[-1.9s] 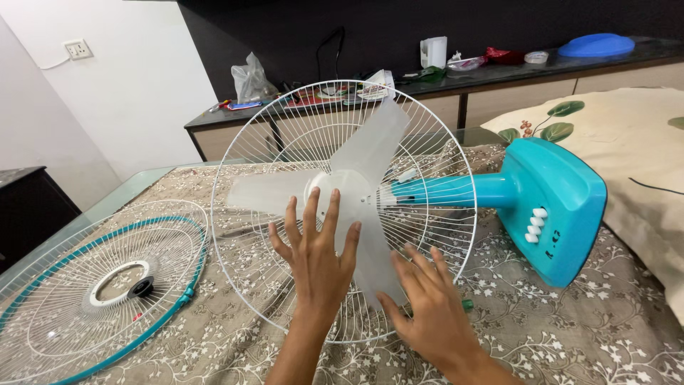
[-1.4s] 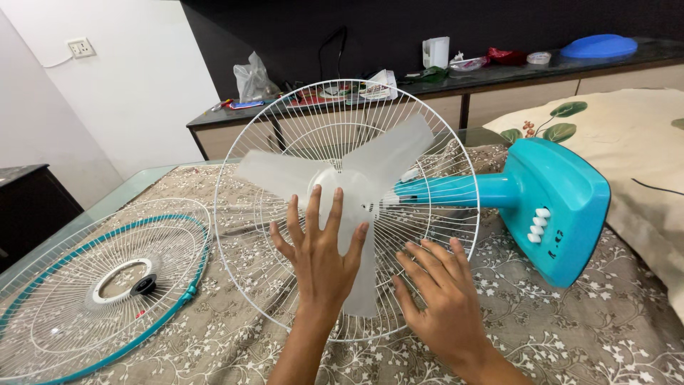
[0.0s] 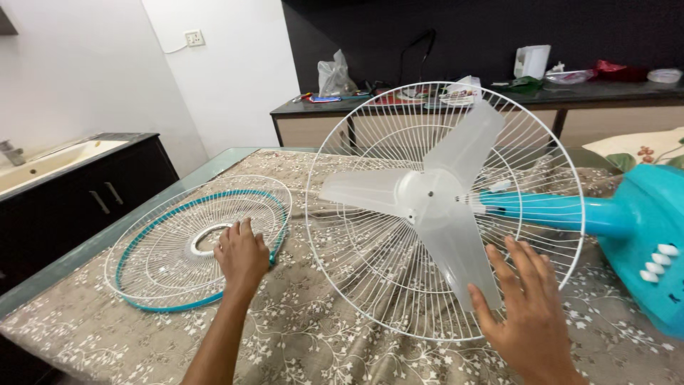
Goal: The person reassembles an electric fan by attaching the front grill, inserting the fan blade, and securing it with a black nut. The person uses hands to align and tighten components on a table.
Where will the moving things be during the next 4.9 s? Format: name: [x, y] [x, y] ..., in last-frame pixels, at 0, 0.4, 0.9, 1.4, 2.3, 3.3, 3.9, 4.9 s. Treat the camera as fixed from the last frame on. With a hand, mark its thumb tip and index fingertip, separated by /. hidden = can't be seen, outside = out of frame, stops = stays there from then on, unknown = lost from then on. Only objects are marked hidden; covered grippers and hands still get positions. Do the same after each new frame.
black fan nut: hidden [230, 246] [274, 214] [416, 225] [457, 274] [431, 192] [437, 178] [438, 183]
left hand: [258, 237]/[247, 221] [232, 251]/[236, 243] [272, 218]/[271, 213] [410, 231]/[409, 226] [452, 278]/[449, 268] [400, 250]/[398, 231] [420, 262]/[411, 232] [425, 264]/[409, 224]
right hand: [473, 291]/[492, 248] [471, 288]/[492, 247] [473, 291]/[491, 250] [475, 294]/[491, 256] [463, 303]/[466, 266] [436, 207]/[437, 182] [439, 194]/[435, 170] [426, 205]/[439, 183]

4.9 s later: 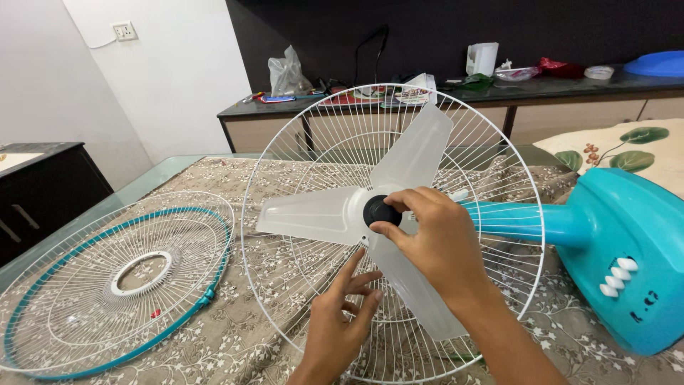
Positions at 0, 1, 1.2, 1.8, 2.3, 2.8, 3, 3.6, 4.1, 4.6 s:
black fan nut: [382, 213] [380, 213] [379, 214] [381, 217] [384, 218] [380, 217] [380, 217] [379, 218] [379, 214] [406, 333]
left hand: [379, 295]/[360, 248] [384, 300]/[364, 246] [383, 302]/[363, 248] [386, 307]/[366, 248] [374, 293]/[353, 247] [330, 224]/[306, 208] [338, 194]/[332, 189] [365, 197]/[375, 207] [361, 195]/[375, 201] [376, 216]/[380, 209]
right hand: [374, 230]/[388, 203] [381, 232]/[382, 201] [378, 229]/[387, 207] [385, 232]/[373, 211] [386, 226]/[378, 199] [392, 222]/[372, 208] [391, 222]/[372, 206] [386, 220]/[377, 202] [395, 214]/[393, 199] [385, 237]/[374, 223]

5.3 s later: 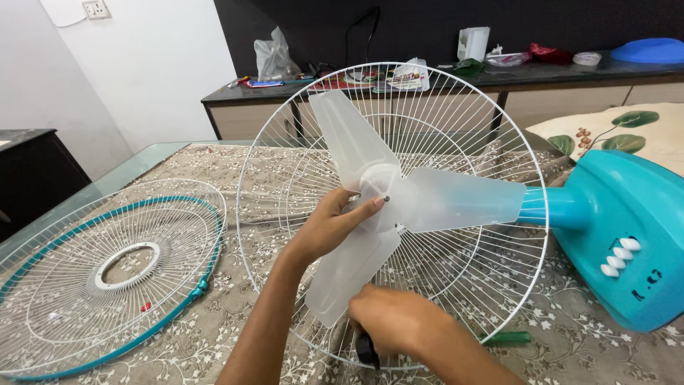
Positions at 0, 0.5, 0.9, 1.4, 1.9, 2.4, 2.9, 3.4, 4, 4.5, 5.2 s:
black fan nut: [367, 349] [406, 199] [379, 187] [392, 194] [390, 198] stops
left hand: [379, 203]/[381, 192] [351, 181]/[336, 190] [374, 200]/[374, 182] [385, 208]/[375, 203] [380, 199]/[370, 193] [378, 198]/[385, 182] [378, 207]/[384, 176] [383, 218]/[386, 182] [378, 223]/[384, 178] [378, 225]/[389, 177] [376, 219]/[388, 179]
right hand: [382, 343]/[366, 330] [423, 214]/[416, 195] [399, 207]/[393, 175] [398, 208]/[392, 180] [394, 212]/[391, 185] [385, 217]/[397, 197] [392, 222]/[394, 185] [386, 219]/[391, 190] [393, 224]/[389, 185] [387, 228]/[396, 198] [392, 225]/[392, 191]

